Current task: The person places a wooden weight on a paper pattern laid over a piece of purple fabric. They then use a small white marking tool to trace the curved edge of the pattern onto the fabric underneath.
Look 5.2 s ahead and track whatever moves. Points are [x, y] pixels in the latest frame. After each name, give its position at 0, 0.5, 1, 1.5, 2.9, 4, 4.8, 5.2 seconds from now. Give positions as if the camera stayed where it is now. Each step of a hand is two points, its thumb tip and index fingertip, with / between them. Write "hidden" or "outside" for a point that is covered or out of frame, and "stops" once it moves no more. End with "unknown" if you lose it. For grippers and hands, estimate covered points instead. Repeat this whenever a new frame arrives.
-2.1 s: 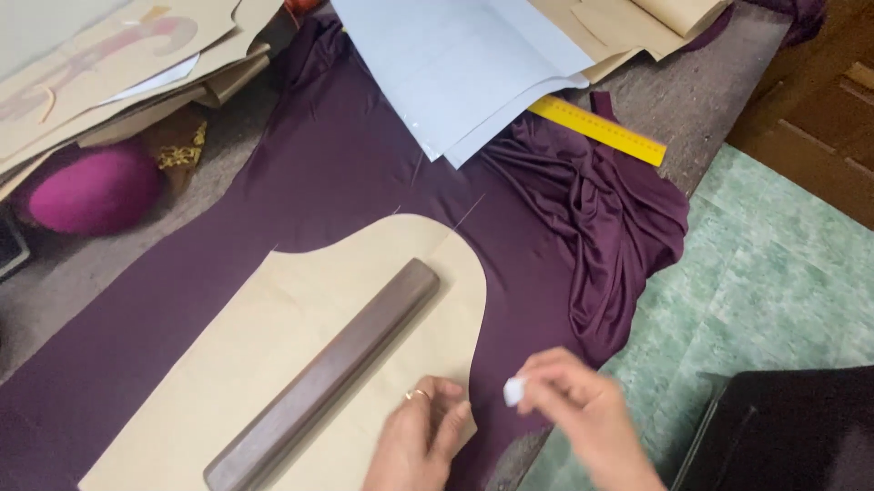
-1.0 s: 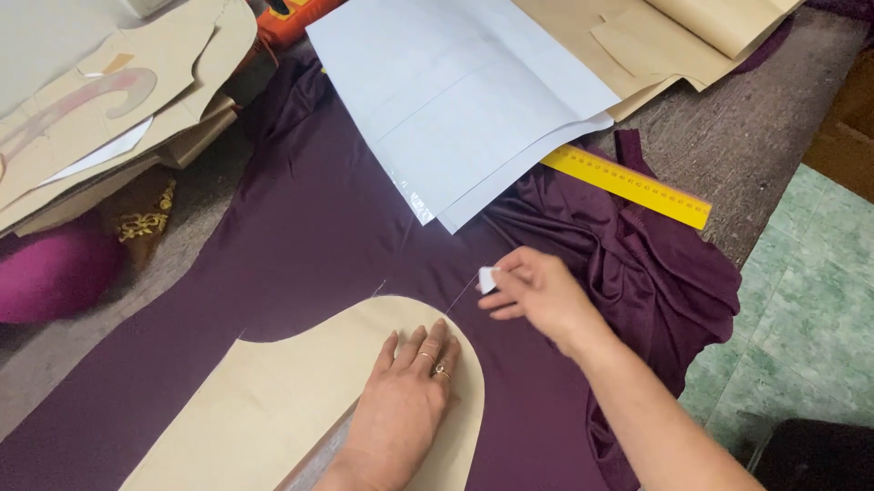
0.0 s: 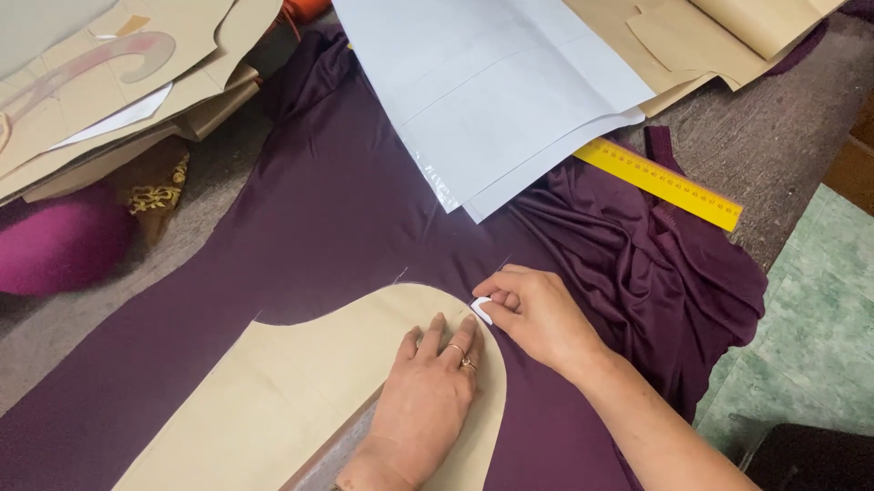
white tailor's chalk: [482, 308] [489, 324] [491, 327] [499, 349] [512, 372] [510, 397] [517, 403] [535, 325]
left hand: [460, 383]/[474, 336] [460, 388]/[482, 343] [458, 394]/[486, 354] [462, 397]/[492, 363] [477, 405]/[488, 380] [478, 398]/[492, 387] [492, 404]/[505, 384] [488, 412]/[495, 394]
right hand: [483, 304]/[474, 300] [492, 325]/[490, 326] [493, 324]/[486, 322] [505, 350]/[499, 351] [516, 368]/[510, 360] [514, 392]/[514, 388] [523, 400]/[526, 397] [542, 334]/[545, 331]

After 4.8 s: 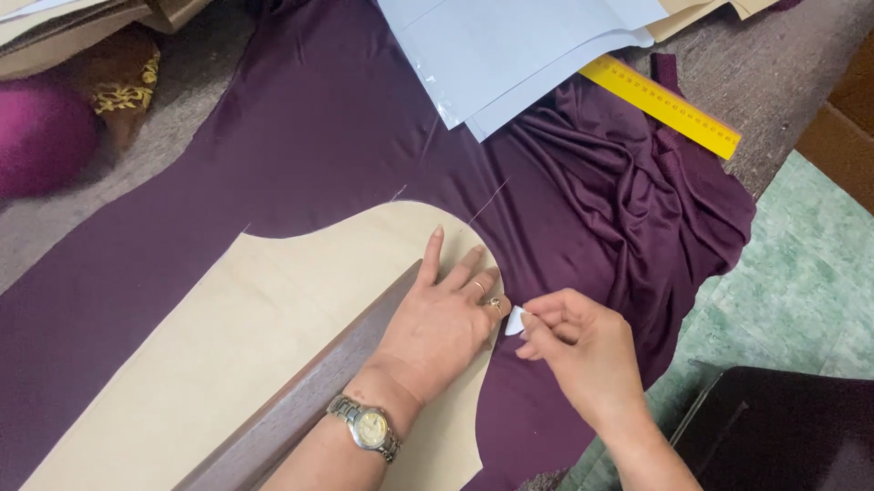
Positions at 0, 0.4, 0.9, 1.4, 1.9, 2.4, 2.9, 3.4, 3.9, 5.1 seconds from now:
white tailor's chalk: [515, 321] [536, 245] [525, 250] [508, 331] [499, 336] [490, 387] [495, 359] [485, 383] [494, 388] [481, 415]
left hand: [490, 323]/[501, 307] [488, 327]/[495, 311] [463, 373]/[471, 354] [470, 354]/[486, 328] [472, 349]/[490, 324] [467, 352]/[490, 321] [464, 376]/[485, 339] [459, 375]/[487, 340] [455, 397]/[472, 377] [454, 440]/[475, 374]
right hand: [522, 317]/[524, 315] [543, 254]/[545, 252] [538, 254]/[542, 249] [512, 333]/[509, 326] [500, 333]/[503, 334] [492, 379]/[496, 379] [498, 356]/[500, 358] [487, 383]/[489, 385] [496, 386]/[498, 384] [488, 411]/[488, 411]

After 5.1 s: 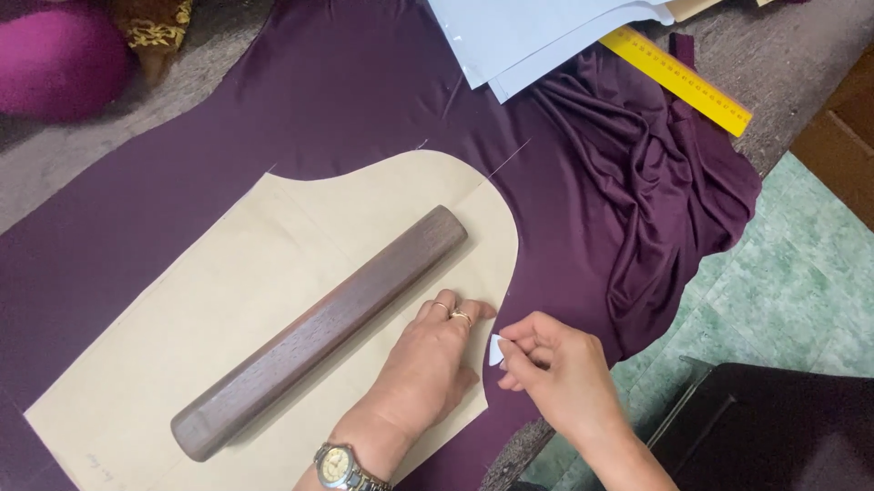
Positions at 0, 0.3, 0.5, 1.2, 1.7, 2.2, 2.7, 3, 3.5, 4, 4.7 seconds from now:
white tailor's chalk: [496, 351] [490, 356] [489, 377] [488, 376] [495, 420] [488, 400] [501, 429] [536, 428] outside [478, 483] [505, 421]
left hand: [466, 378]/[489, 318] [464, 381]/[489, 317] [462, 377]/[490, 318] [471, 403]/[488, 316] [468, 402]/[488, 318] [474, 407]/[488, 319] [472, 408]/[490, 318] [440, 400]/[464, 350] outside [326, 477]/[354, 458] [472, 390]/[471, 398]
right hand: [503, 347]/[502, 348] [497, 353]/[495, 357] [491, 373]/[492, 379] [491, 370]/[492, 375] [504, 420]/[498, 426] [493, 396]/[494, 406] [511, 432]/[513, 441] [547, 419]/[530, 420] outside outside/[484, 480] [511, 431]/[516, 423]

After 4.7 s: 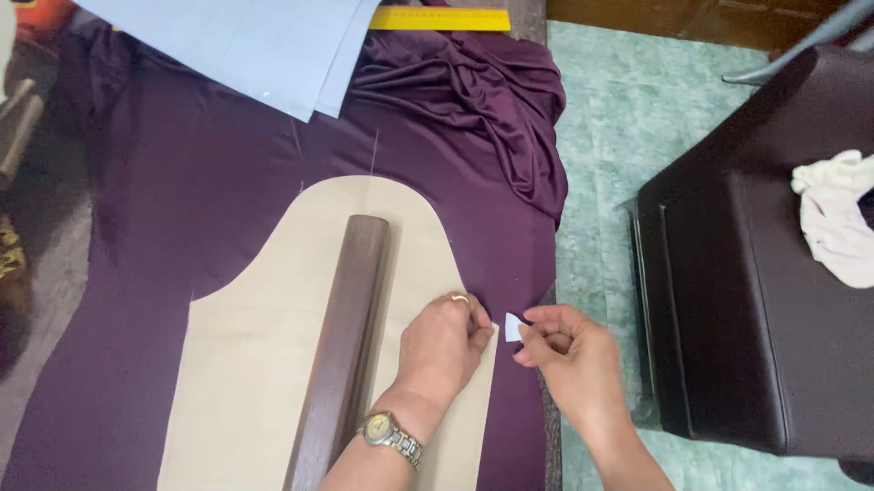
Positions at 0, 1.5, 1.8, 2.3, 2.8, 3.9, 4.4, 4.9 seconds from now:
white tailor's chalk: [515, 327] [498, 338] [493, 369] [499, 360] [495, 367] [491, 400] [495, 437] [486, 434]
left hand: [479, 330]/[482, 335] [475, 333]/[483, 337] [477, 333]/[485, 338] [475, 356]/[487, 351] [475, 363]/[485, 351] [462, 406]/[485, 383] [457, 414]/[482, 395] [456, 435]/[480, 409]
right hand: [523, 329]/[523, 322] [506, 347]/[502, 336] [507, 375]/[498, 375] [506, 364]/[504, 370] [504, 374]/[500, 383] [501, 410]/[495, 417] [501, 447]/[496, 453] [494, 441]/[488, 448]

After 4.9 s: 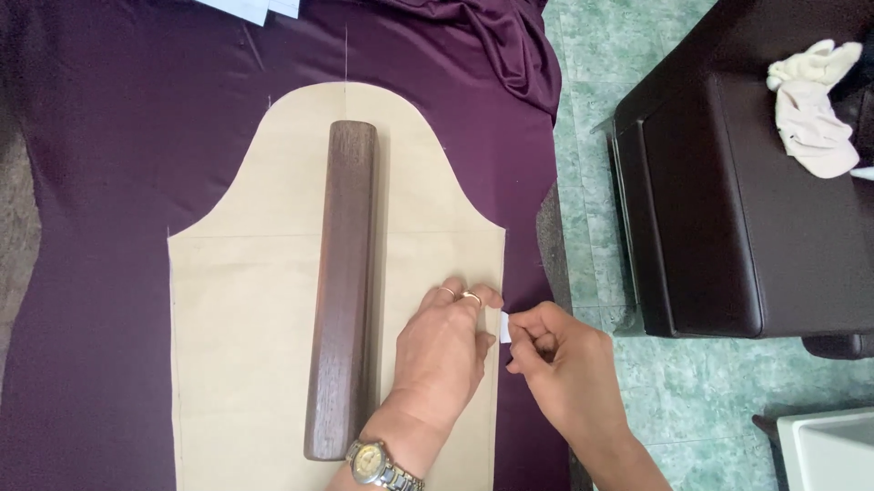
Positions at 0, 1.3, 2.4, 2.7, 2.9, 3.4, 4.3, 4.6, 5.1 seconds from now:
white tailor's chalk: [505, 327] [501, 361] [502, 398] [499, 458] [509, 458] [503, 437] [504, 468] [498, 470] outside
left hand: [473, 337]/[494, 309] [472, 370]/[493, 345] [472, 410]/[496, 377] [470, 405]/[494, 376] [473, 415]/[492, 390] [472, 446]/[496, 412] [469, 475]/[489, 446] [465, 484]/[488, 447] [468, 486]/[491, 451]
right hand: [515, 332]/[509, 341] [516, 377]/[508, 381] [516, 413]/[508, 416] [511, 466]/[511, 481] [519, 471]/[518, 482] [517, 453]/[509, 458] [512, 478]/[508, 480] [512, 488]/[501, 485] outside

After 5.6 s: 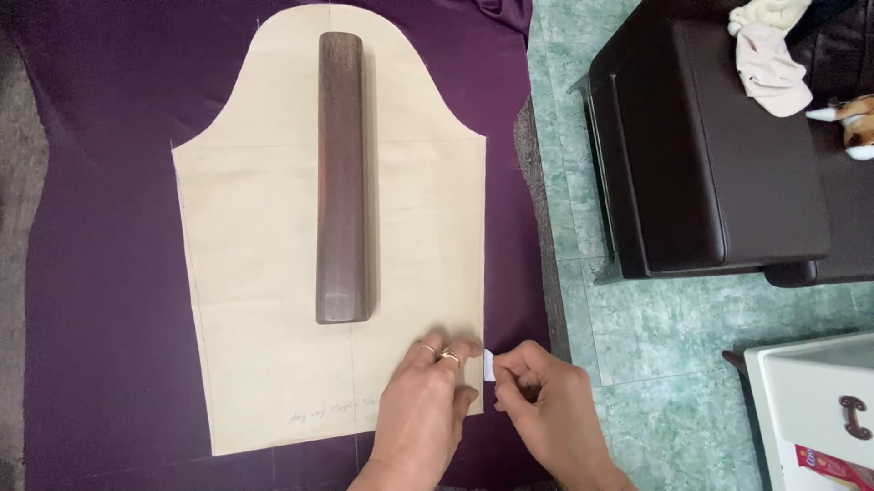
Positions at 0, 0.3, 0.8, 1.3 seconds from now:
white tailor's chalk: [489, 366] [487, 366] [493, 400] [489, 390]
right hand: [501, 380]/[497, 386] [500, 380]/[495, 388] [506, 415]/[504, 420] [501, 409]/[502, 417]

